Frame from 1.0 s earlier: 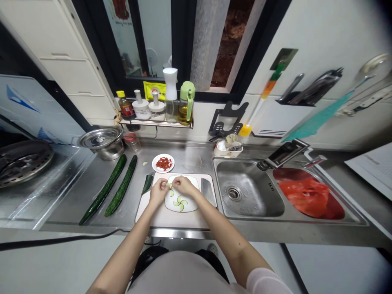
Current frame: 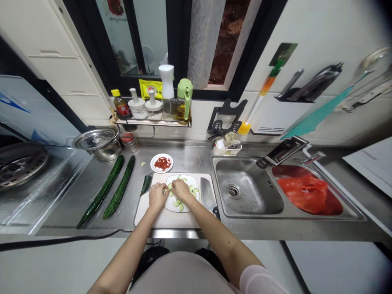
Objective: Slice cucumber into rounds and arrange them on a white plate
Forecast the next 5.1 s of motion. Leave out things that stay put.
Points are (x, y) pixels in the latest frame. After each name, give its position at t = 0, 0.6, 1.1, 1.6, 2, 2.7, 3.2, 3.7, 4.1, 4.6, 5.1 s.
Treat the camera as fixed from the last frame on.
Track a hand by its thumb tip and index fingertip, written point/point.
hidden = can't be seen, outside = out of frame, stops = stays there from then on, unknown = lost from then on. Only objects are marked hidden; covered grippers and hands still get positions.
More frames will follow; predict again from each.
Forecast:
left hand: (168, 189)/(167, 189) (169, 188)/(168, 189) (169, 188)/(169, 189) (169, 187)/(169, 189) (169, 187)/(169, 189) (169, 187)/(169, 188) (169, 186)/(170, 188) (167, 186)/(169, 187) (161, 186)/(160, 182) (171, 195)/(171, 192) (169, 194)/(169, 192)
right hand: (173, 188)/(173, 187) (173, 187)/(173, 187) (174, 186)/(173, 187) (174, 186)/(173, 187) (178, 186)/(177, 185) (184, 182)/(183, 183) (194, 184)/(193, 186) (198, 187)/(196, 189) (193, 177)/(192, 180) (174, 162)/(173, 164) (169, 156)/(167, 157)

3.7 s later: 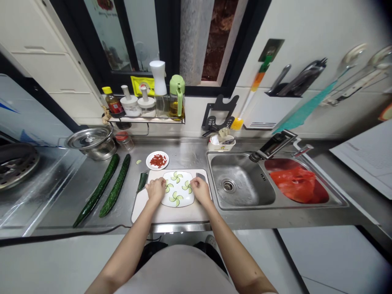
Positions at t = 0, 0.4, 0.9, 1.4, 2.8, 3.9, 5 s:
red chili piece: hidden hidden hidden hidden (165, 162) (177, 173) (178, 174)
left hand: (163, 182)/(165, 183) (157, 182)/(156, 178) (167, 191)/(167, 187) (165, 190)/(164, 188) (164, 183)/(163, 182) (174, 175)/(174, 174) (175, 176)/(175, 175)
right hand: (193, 181)/(191, 183) (188, 173)/(187, 175) (170, 159)/(168, 160) (164, 153)/(163, 154) (163, 161)/(166, 162) (179, 175)/(179, 177) (179, 175)/(179, 174)

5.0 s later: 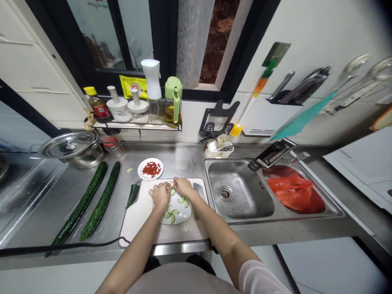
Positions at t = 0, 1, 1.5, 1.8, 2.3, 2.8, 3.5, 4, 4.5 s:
left hand: (169, 187)/(170, 186) (168, 187)/(169, 186) (167, 197)/(168, 195) (164, 201)/(165, 199) (157, 204)/(157, 201) (157, 204)/(158, 201) (156, 204)/(157, 201) (155, 205)/(156, 202) (159, 203)/(160, 201)
right hand: (174, 186)/(174, 184) (174, 186)/(175, 185) (174, 178)/(174, 177) (161, 175)/(160, 174) (154, 174)/(153, 173) (154, 170)/(153, 171) (157, 171)/(155, 171) (153, 175)/(154, 174) (160, 175)/(160, 177)

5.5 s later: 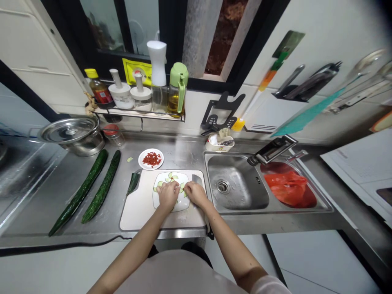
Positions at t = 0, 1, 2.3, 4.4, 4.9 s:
red chili piece: hidden hidden hidden (159, 159) (168, 183)
left hand: (178, 187)/(178, 187) (181, 187)/(181, 189) (172, 193)/(172, 191) (160, 194)/(160, 192) (158, 195)/(158, 193)
right hand: (186, 188)/(185, 189) (187, 188)/(185, 188) (181, 180)/(180, 180) (157, 155)/(160, 158) (167, 182)/(170, 183)

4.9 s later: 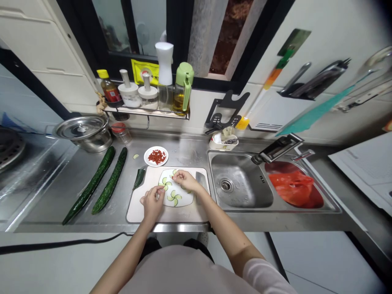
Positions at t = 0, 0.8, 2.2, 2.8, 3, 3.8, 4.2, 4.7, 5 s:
red chili piece: (173, 178) (174, 195) stops
left hand: (163, 190)/(163, 188) (169, 196)/(169, 193) (172, 196)/(172, 197) (171, 196)/(171, 195) (170, 196)/(171, 195) (167, 193)/(168, 192) (163, 192)/(164, 190) (162, 191)/(163, 189) (159, 189)/(161, 188)
right hand: (172, 178)/(175, 178) (176, 195)/(176, 197) (177, 195)/(177, 196) (177, 196)/(176, 196) (178, 195)/(177, 195) (173, 158)/(170, 157) (167, 155)/(165, 156) (167, 154)/(167, 155) (172, 162)/(171, 162)

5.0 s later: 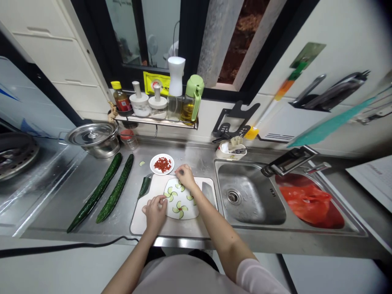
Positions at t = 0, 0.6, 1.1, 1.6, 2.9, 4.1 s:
red chili piece: (176, 173) (172, 194) stops
left hand: (165, 200)/(166, 198) (165, 196)/(166, 194) (166, 193)/(167, 192) (168, 194)/(168, 192) (167, 193)/(167, 191) (167, 209)/(166, 203)
right hand: (178, 171)/(176, 172) (173, 193)/(173, 194) (173, 193)/(172, 194) (173, 193)/(172, 193) (176, 189)/(175, 189) (195, 211)/(198, 205)

